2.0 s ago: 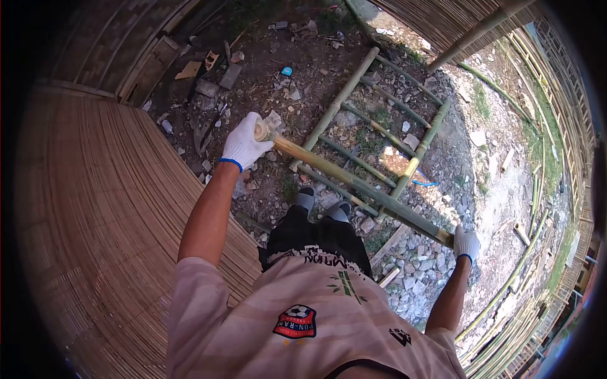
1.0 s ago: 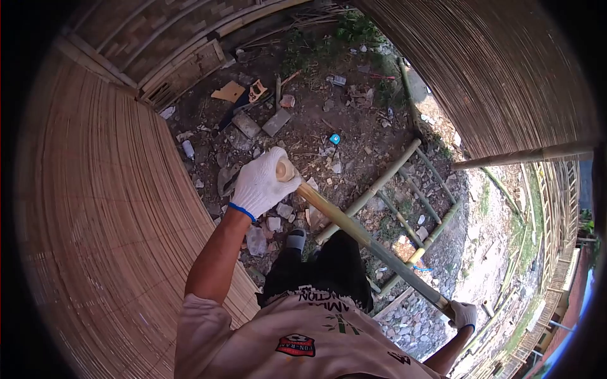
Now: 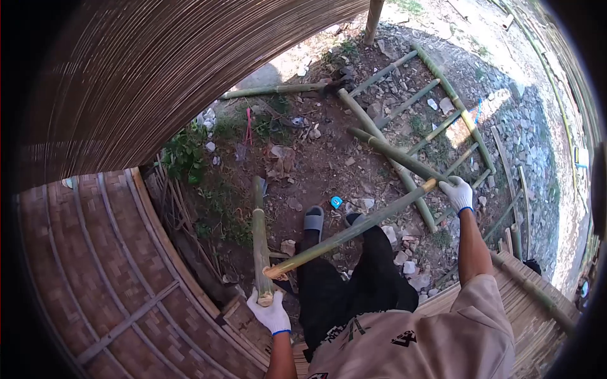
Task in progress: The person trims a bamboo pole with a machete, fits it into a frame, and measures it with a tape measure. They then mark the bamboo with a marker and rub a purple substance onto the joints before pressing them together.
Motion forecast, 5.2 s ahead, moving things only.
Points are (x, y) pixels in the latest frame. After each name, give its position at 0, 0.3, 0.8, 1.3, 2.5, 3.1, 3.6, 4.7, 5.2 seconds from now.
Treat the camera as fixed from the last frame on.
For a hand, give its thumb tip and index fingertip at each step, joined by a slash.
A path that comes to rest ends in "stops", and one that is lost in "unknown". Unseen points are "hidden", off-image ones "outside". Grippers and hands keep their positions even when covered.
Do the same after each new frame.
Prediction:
green bamboo frame of two poles and one crossbar: (356, 229) (354, 245) (371, 264) (408, 268) (406, 269) (422, 258) (429, 233) (433, 218) (433, 225)
left hand: (277, 293)/(256, 290) (256, 279)/(256, 278) (323, 305)/(326, 307) (349, 261)/(346, 259) (331, 191)/(320, 183) (333, 188)/(329, 186) (312, 192)/(309, 192) (353, 187)/(349, 161) (352, 187)/(347, 161)
right hand: (441, 184)/(450, 177) (446, 207)/(453, 209) (400, 233)/(398, 236) (421, 242)/(424, 243) (398, 267)/(397, 271) (418, 260)/(417, 264) (423, 233)/(424, 240) (407, 147)/(417, 143) (423, 136)/(435, 135)

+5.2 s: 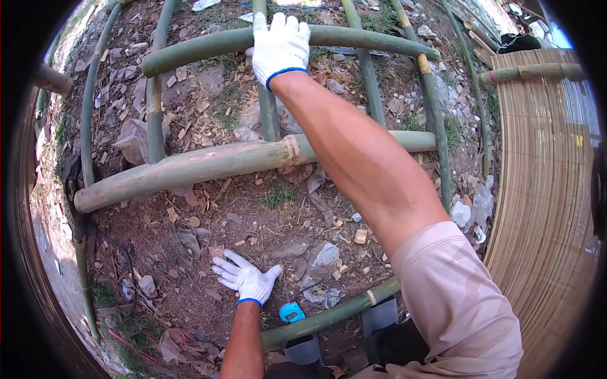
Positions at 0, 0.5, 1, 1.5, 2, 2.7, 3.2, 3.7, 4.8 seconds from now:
green bamboo frame of two poles and one crossbar: (442, 147) (456, 171) (452, 187) (450, 190) (440, 200) (440, 177) stops
turquoise tape measure: (291, 313) (291, 313) (291, 313) (291, 313) (291, 313) (304, 320) (320, 331) (335, 333) (276, 324)
left hand: (279, 269)/(223, 253) (269, 264)/(220, 246) (265, 265)/(220, 241) (226, 322)/(217, 315) (228, 321)/(216, 317) (310, 328)/(295, 318) (328, 343)/(312, 317) (343, 341)/(338, 323) (291, 336)/(289, 322)
right hand: (247, 46)/(265, 13) (339, 307)/(345, 277) (335, 320)/(337, 309) (320, 309)/(320, 298) (408, 279)/(421, 264) (324, 336)/(323, 315) (335, 343)/(324, 325) (341, 345)/(336, 329) (446, 243)/(445, 243)

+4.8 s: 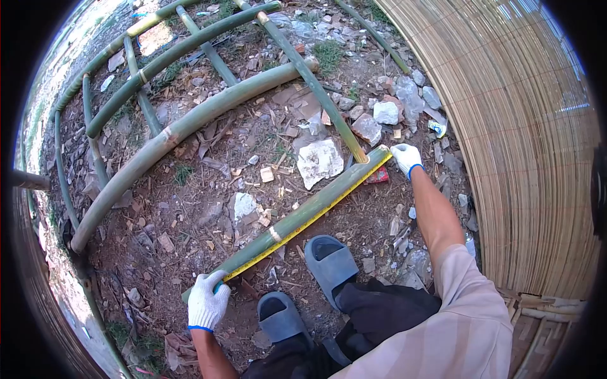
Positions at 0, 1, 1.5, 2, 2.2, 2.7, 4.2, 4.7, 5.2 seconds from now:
turquoise tape measure: (217, 284) (170, 314) (170, 315) (184, 308) (170, 314) (172, 310) (169, 319) (177, 321) (177, 308)
left hand: (223, 288)/(221, 275) (181, 310)/(177, 309) (182, 311)/(176, 309) unknown

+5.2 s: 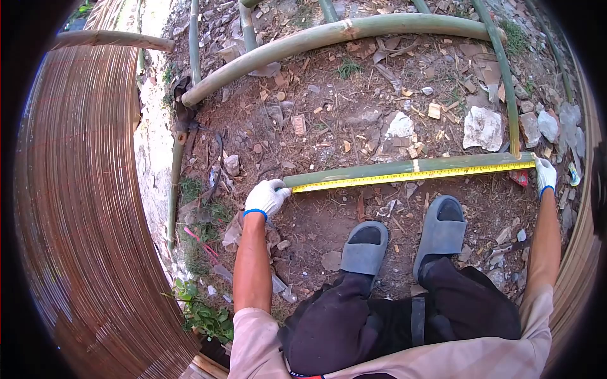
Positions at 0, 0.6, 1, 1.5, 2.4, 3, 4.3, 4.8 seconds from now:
turquoise tape measure: (280, 190) (290, 185) (293, 183) stops
left hand: (290, 192)/(284, 188) (309, 183)/(279, 186) stops

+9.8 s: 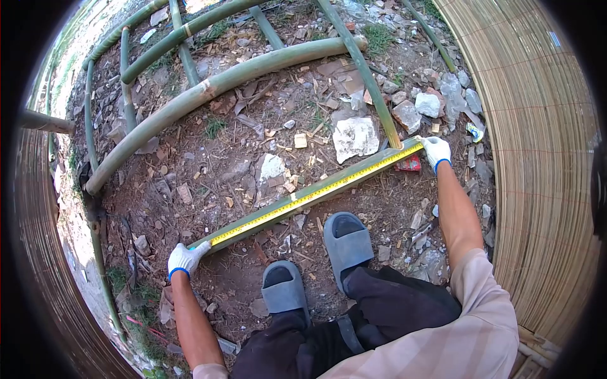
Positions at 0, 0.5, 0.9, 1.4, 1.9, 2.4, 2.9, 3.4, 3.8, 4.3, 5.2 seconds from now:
turquoise tape measure: (193, 248) (192, 248) (193, 249) (193, 249) (193, 249) (192, 249) (189, 250) (170, 268) (164, 267) (166, 267) (214, 254)
left hand: (209, 245)/(184, 253) (209, 245)/(185, 252) (210, 245)/(185, 252) (209, 245)/(185, 252) (209, 246)/(184, 251) (208, 246)/(187, 253) (204, 249)/(187, 252) (184, 268)/(180, 271) (176, 264)/(171, 267) (178, 263)/(174, 267) (227, 252)/(214, 257)

